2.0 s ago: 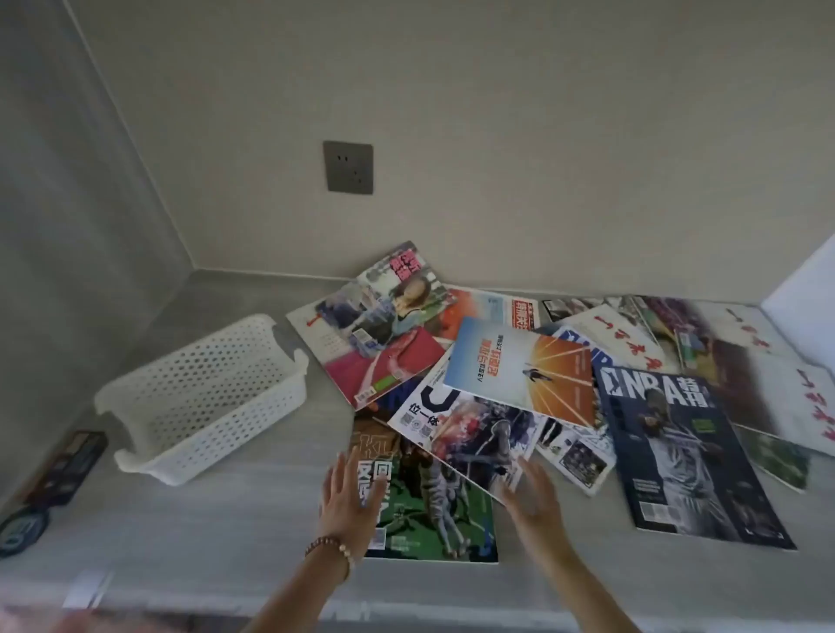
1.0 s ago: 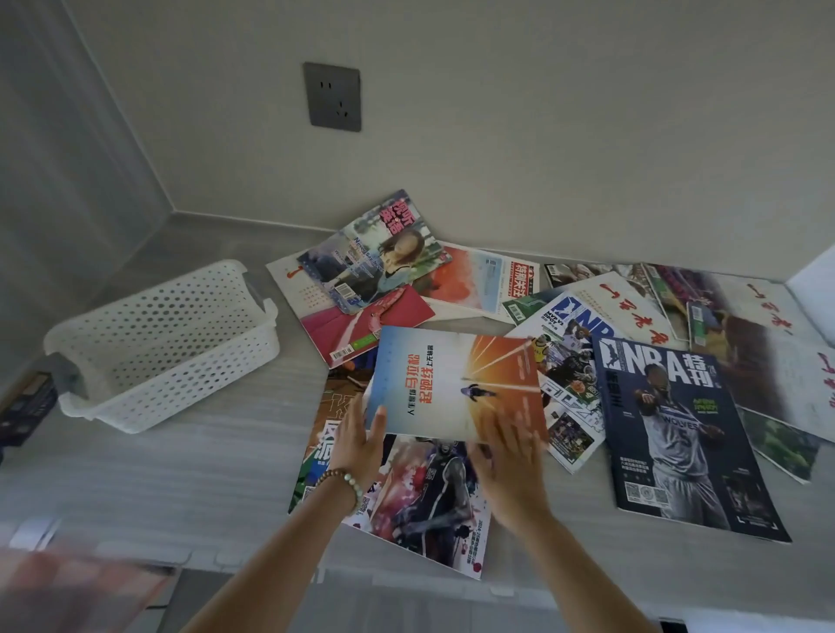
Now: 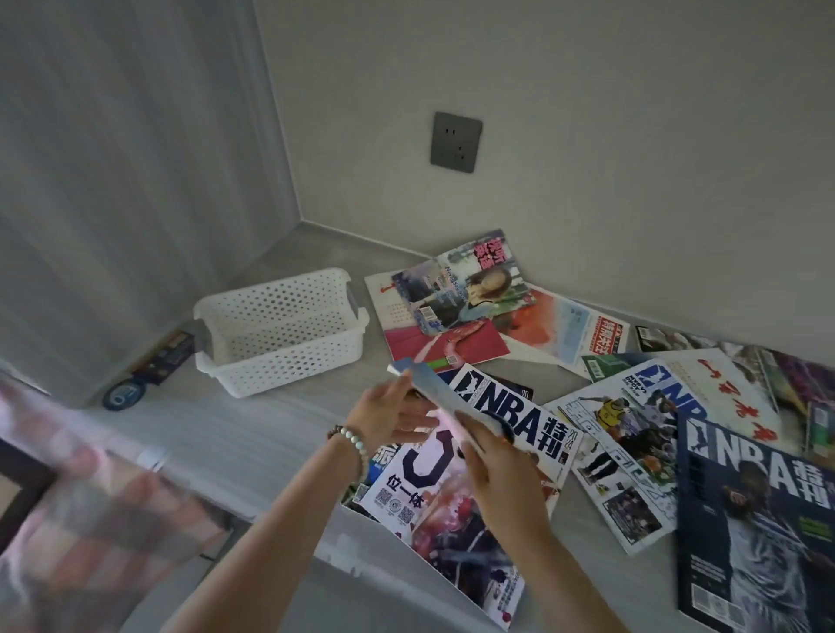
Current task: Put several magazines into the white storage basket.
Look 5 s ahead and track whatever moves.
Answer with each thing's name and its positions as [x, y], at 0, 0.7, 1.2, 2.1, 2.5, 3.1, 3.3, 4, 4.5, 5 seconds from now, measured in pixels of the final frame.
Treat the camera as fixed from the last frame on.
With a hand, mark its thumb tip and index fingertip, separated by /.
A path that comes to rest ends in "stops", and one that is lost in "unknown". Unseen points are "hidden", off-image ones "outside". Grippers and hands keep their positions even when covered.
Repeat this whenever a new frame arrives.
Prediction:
Special Focus magazine with pink field cover and orange back: [450, 407] [288, 209] [261, 245] [272, 274] [276, 297] [270, 292] [270, 292] [270, 292] [270, 292] hidden
white NBA magazine with large 3: [459, 493] hidden hidden hidden hidden [458, 462] [468, 477] [475, 443] [338, 266] [294, 297]
left hand: [412, 374]/[425, 389] [230, 223]/[234, 214] [215, 256]/[213, 251] [227, 300]/[220, 278] [230, 291]/[207, 267] [402, 343]/[396, 319] [442, 399]/[437, 375] [449, 384]/[454, 386] [266, 231]/[265, 222] [225, 266]/[221, 264]
right hand: [460, 440]/[457, 405] [333, 203]/[338, 190] [300, 239]/[305, 224] [312, 275]/[314, 244] [314, 280]/[325, 255] [474, 377]/[501, 359] [517, 438]/[549, 424] [532, 448]/[553, 444] [377, 236]/[380, 223] [313, 258]/[321, 250]

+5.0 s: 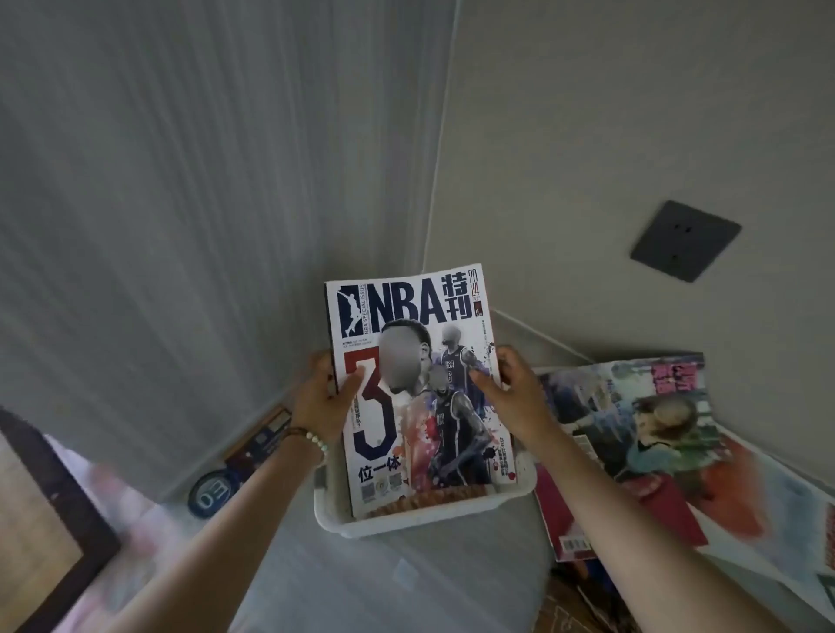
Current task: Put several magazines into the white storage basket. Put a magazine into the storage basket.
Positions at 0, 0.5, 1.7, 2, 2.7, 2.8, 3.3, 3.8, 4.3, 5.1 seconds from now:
white NBA magazine with large 3: [417, 389] [410, 404] [412, 355] [414, 357] [411, 300] stops
English magazine with woman on cover: [633, 420] [633, 420] [633, 420] [633, 420] [638, 420] [639, 422] [626, 434] [660, 417] [502, 343] [416, 369]
left hand: [363, 366]/[358, 362] [353, 379]/[351, 367] [363, 384]/[353, 361] [340, 382]/[307, 372] [606, 401]/[569, 366] [610, 398]/[568, 358] [616, 379]/[596, 375] [650, 369]/[655, 375] [432, 348]/[442, 364] [346, 378]/[348, 365]
right hand: [470, 371]/[477, 359] [452, 380]/[456, 365] [461, 371]/[470, 345] [478, 379]/[487, 355] [716, 475]/[700, 462] [718, 475]/[706, 467] [697, 460]/[689, 453] [753, 425]/[726, 420] [588, 324]/[593, 319] [477, 353]/[488, 342]

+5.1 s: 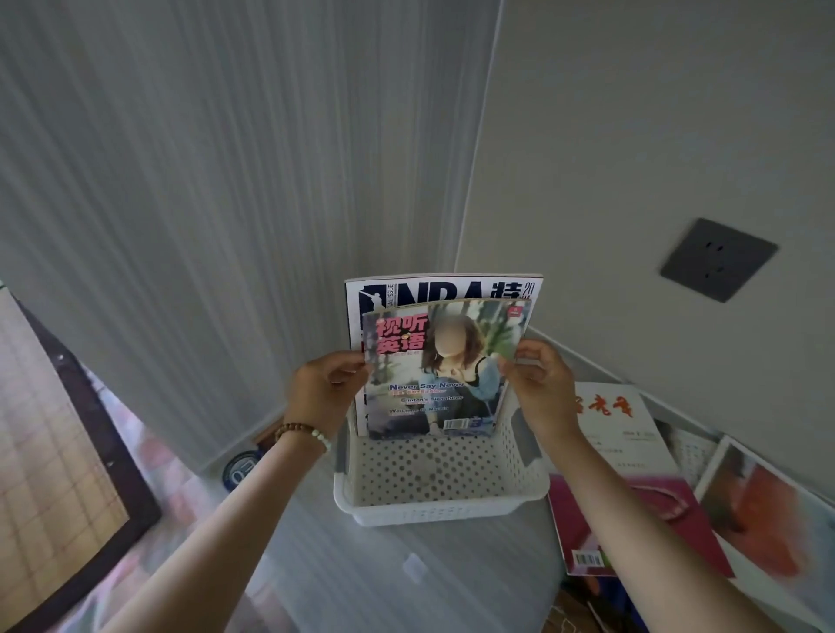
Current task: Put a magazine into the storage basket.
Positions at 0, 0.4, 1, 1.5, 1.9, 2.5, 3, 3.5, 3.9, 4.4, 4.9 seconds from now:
English magazine with woman on cover: [438, 369] [436, 364] [429, 390] [438, 400] [431, 401] [431, 401] [431, 401] hidden hidden hidden hidden
white and magenta magazine with red calligraphy: [626, 476] [626, 476] [626, 476] [626, 476] [626, 476] [616, 480] [644, 420] [438, 359] [430, 398] [418, 396] [418, 396]
left hand: [371, 371]/[374, 360] [391, 371]/[379, 378] [505, 455]/[486, 415] [491, 449]/[484, 415] [570, 431]/[569, 416] [588, 463]/[536, 441] [591, 412]/[598, 399] [379, 377]/[375, 361] [372, 417]/[348, 376] [582, 418]/[567, 395] [707, 493]/[669, 454]
right hand: [498, 357]/[508, 348] [510, 365]/[528, 353] [550, 433]/[564, 408] [516, 433]/[520, 406] [623, 443]/[630, 428] [668, 483]/[677, 479] [710, 441]/[705, 434] [496, 377]/[506, 370] [500, 414]/[513, 398] [664, 461]/[678, 456] [761, 561]/[787, 533]

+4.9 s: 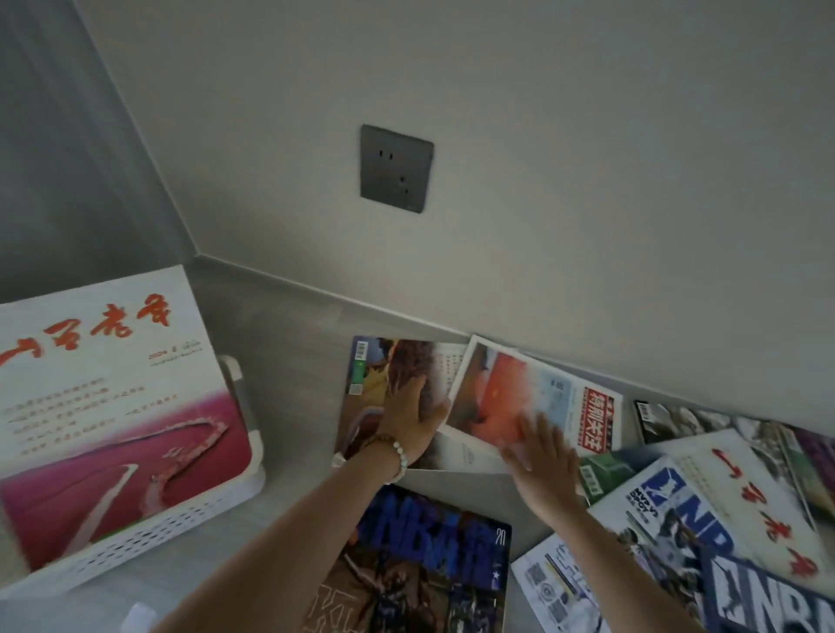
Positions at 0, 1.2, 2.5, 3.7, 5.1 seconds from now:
Special Focus magazine with blue and red cover: [532, 407] [357, 359] [123, 421] [123, 421] hidden
white and brown forest magazine with red calligraphy: [424, 405] [424, 405] [424, 405] [449, 324] [101, 414]
left hand: [446, 402]/[423, 374] [268, 352]/[286, 349] [241, 351]/[227, 334] [401, 277]/[387, 277] [26, 394]/[23, 375]
right hand: [501, 441]/[523, 406] [404, 365]/[399, 344] [379, 377]/[391, 366] [525, 290]/[518, 283] [160, 362]/[184, 348]

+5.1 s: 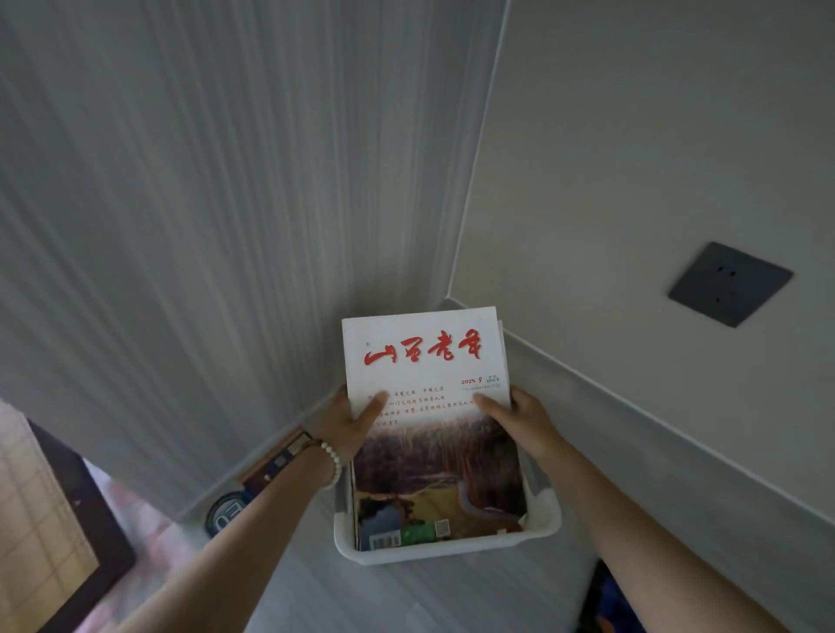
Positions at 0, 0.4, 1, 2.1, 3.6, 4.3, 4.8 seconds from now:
white and brown forest magazine with red calligraphy: [433, 428] [444, 405] [436, 405] [433, 397] [433, 397] hidden hidden
green and brown NBA magazine: [611, 607] [611, 607] [611, 607] outside [425, 391] [433, 402] [405, 376]
left hand: [387, 393]/[372, 374] [388, 385]/[373, 351] [392, 374]/[374, 349] outside/[569, 616] [363, 401]/[359, 377] [378, 400]/[343, 366] [676, 538]/[644, 491]
right hand: [471, 396]/[478, 387] [495, 392]/[504, 362] [483, 387]/[498, 355] outside [499, 393]/[504, 379] [500, 430]/[515, 408] outside

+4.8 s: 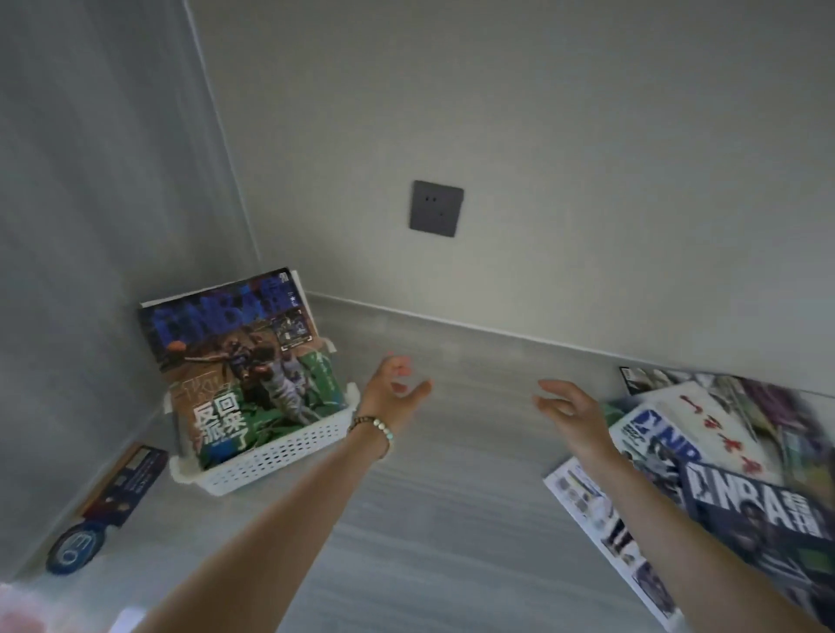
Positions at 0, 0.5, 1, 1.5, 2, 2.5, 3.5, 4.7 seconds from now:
navy NBA magazine with Wolves player: [763, 542] outside outside outside [470, 392] [212, 312] [216, 323] [232, 326]
left hand: [430, 381]/[412, 362] [735, 508]/[692, 490] [723, 550]/[714, 566] [707, 473]/[719, 486] [380, 374]/[388, 394] [185, 343]/[180, 334] [196, 349]/[186, 337] [210, 369]/[191, 357]
right hand: [532, 400]/[536, 386] outside outside [804, 529]/[786, 533] [498, 371]/[498, 378] [305, 305]/[310, 309] [288, 320]/[292, 296] [297, 340]/[303, 313]

